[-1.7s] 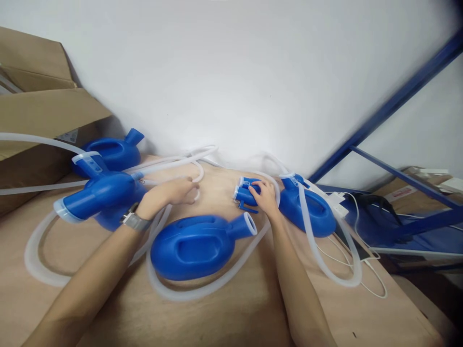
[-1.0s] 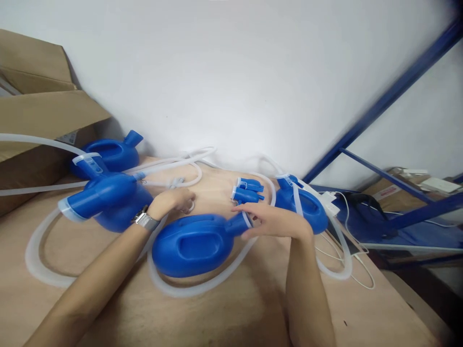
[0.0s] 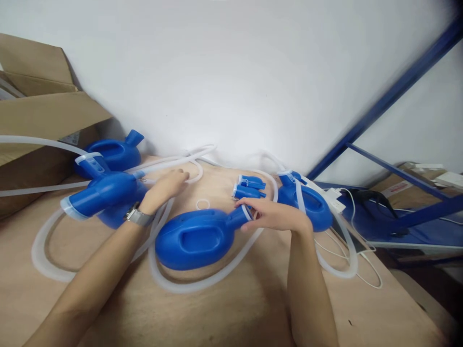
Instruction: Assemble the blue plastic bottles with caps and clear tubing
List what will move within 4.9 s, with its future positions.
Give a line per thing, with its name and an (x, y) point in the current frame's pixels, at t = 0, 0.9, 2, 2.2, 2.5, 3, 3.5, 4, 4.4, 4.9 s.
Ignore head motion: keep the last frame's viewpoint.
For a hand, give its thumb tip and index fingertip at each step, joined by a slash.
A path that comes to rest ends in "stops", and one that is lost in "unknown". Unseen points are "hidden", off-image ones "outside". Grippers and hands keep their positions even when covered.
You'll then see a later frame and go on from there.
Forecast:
right hand: (239, 230)/(233, 210) (240, 228)/(234, 206) (239, 228)/(235, 201) (234, 225)/(233, 202) (226, 212)/(231, 173) (250, 177)/(243, 162) (245, 180)/(239, 169) (241, 183)/(234, 176) (241, 202)/(233, 187) (237, 206)/(235, 192)

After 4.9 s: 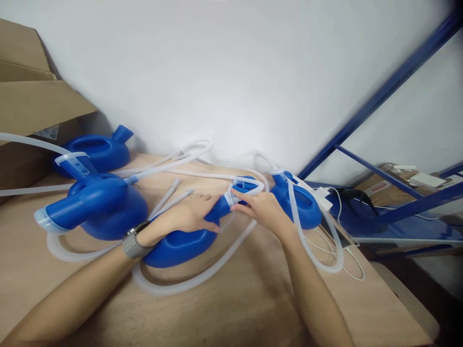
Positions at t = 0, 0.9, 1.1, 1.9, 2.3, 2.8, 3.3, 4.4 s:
left hand: (219, 229)/(222, 197) (213, 210)/(218, 211) (212, 205)/(211, 207) (204, 207)/(208, 211) (208, 203)/(217, 200) (218, 215)/(228, 190) (219, 217)/(230, 189) (216, 217)/(227, 192)
right hand: (230, 206)/(229, 191) (222, 187)/(225, 200) (222, 188)/(222, 198) (216, 206)/(218, 195) (215, 207)/(218, 187) (239, 211)/(237, 202) (234, 195)/(222, 191) (214, 206)/(222, 190)

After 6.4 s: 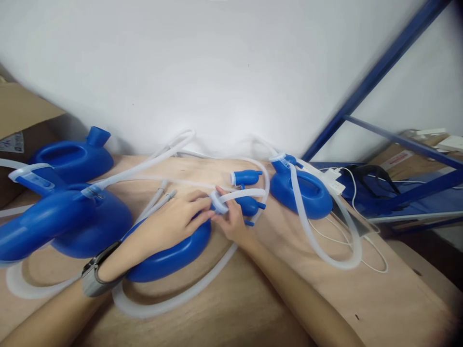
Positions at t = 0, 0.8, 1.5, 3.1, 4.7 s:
blue plastic bottle with handle: (172, 253) (170, 252) (169, 253) (161, 250) (165, 248)
clear tubing with bottle cap: (201, 284) (203, 283) (201, 285) (205, 295) (214, 283)
blue funnel attachment with handle and lid: (249, 206) (249, 206) (249, 206) (249, 206) (266, 247)
left hand: (212, 213)/(208, 216) (209, 221)/(207, 205) (216, 214)/(211, 202) (162, 227)/(162, 210) (166, 190)/(159, 184)
right hand: (209, 216)/(212, 185) (211, 205)/(215, 193) (218, 190)/(208, 194) (224, 207)/(216, 176) (261, 256)/(242, 219)

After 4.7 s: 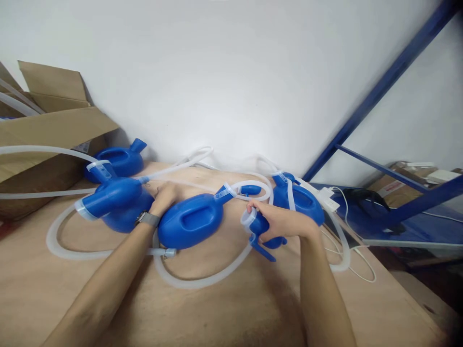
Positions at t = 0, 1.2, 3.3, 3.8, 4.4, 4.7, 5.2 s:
clear tubing with bottle cap: (217, 277) (219, 251) (206, 243) (208, 259) (205, 268) (205, 273) (207, 248)
blue funnel attachment with handle and lid: (263, 230) (257, 177) (242, 181) (254, 178) (253, 182) (252, 189) (273, 168)
left hand: (185, 191)/(180, 186) (215, 186)/(220, 178) (210, 178)/(204, 195) (219, 186)/(222, 193) (217, 191)/(216, 201) (218, 203)/(215, 211) (218, 184)/(212, 197)
right hand: (260, 241)/(246, 214) (263, 175)/(271, 164) (244, 173)/(252, 169) (265, 167)/(266, 167) (261, 182)/(267, 168) (250, 195)/(265, 173) (282, 163)/(289, 161)

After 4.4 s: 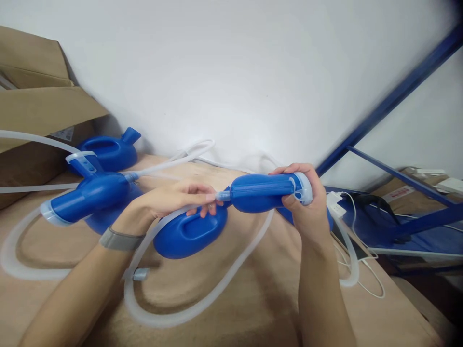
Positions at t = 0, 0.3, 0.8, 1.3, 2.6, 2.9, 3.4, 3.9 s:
clear tubing with bottle cap: (204, 303) (204, 306) (207, 273) (200, 256) (201, 281) (201, 284) (202, 288) (200, 289)
blue funnel attachment with handle and lid: (268, 191) (266, 200) (288, 172) (298, 169) (284, 201) (284, 197) (281, 200) (280, 205)
small metal hose clamp: hidden hidden (219, 174) (217, 165) (232, 193) (231, 186) (230, 192) (234, 194)
left hand: (221, 199)/(218, 209) (221, 213)/(217, 221) (223, 191)/(214, 205) (220, 168)/(225, 171) (244, 196)/(235, 213) (237, 190)/(242, 204) (242, 203)/(231, 217) (238, 196)/(233, 216)
right hand: (280, 193)/(285, 173) (266, 210)/(284, 181) (302, 167)/(308, 165) (325, 164)/(315, 161) (284, 219)/(308, 192) (283, 220)/(309, 186) (286, 219)/(306, 191) (291, 227)/(309, 206)

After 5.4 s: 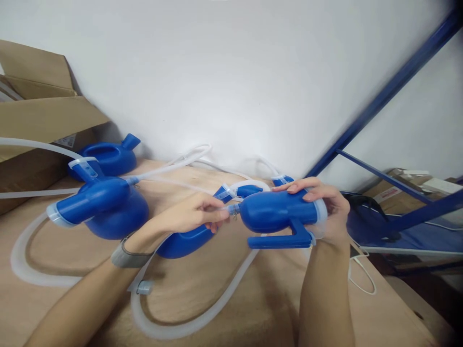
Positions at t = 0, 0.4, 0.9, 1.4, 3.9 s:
blue plastic bottle with handle: (187, 239) (187, 239) (192, 227) (202, 213) hidden
clear tubing with bottle cap: (203, 320) (206, 323) (212, 331) (203, 319) hidden
blue funnel attachment with handle and lid: (281, 213) (263, 187) (156, 71) (209, 157) hidden
small metal hose clamp: (235, 210) (222, 192) hidden hidden hidden
left hand: (232, 214)/(224, 225) (226, 197)/(216, 207) (176, 151)/(172, 154) (197, 173)/(184, 181) (229, 207)/(237, 199)
right hand: (295, 227)/(304, 200) (272, 197)/(302, 149) (210, 217)/(212, 197) (231, 216)/(230, 202) unknown

